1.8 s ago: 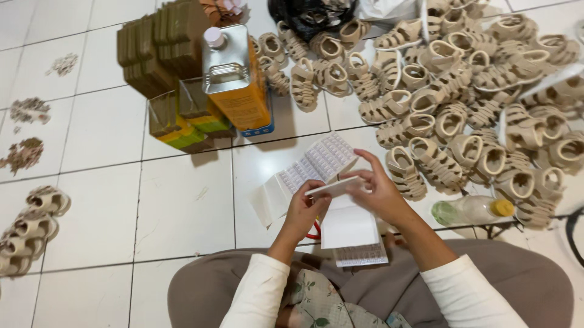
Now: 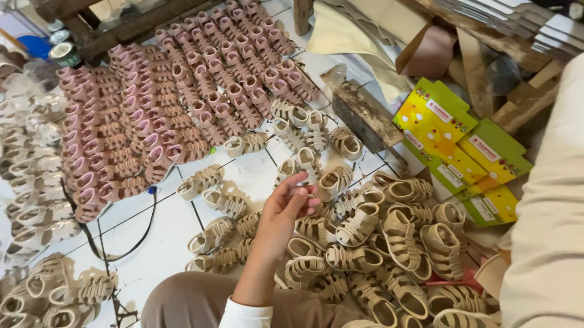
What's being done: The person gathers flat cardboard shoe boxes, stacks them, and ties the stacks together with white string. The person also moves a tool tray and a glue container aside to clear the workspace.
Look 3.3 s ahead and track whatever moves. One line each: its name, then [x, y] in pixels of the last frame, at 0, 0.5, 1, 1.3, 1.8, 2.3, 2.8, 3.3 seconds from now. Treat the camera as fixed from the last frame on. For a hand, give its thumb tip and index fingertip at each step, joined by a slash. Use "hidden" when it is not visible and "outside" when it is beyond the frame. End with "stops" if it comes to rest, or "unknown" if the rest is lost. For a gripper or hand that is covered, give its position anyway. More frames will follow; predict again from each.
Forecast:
left hand: [302, 190]/[306, 175] [309, 197]/[313, 184] [172, 255]/[182, 235] outside outside outside outside outside

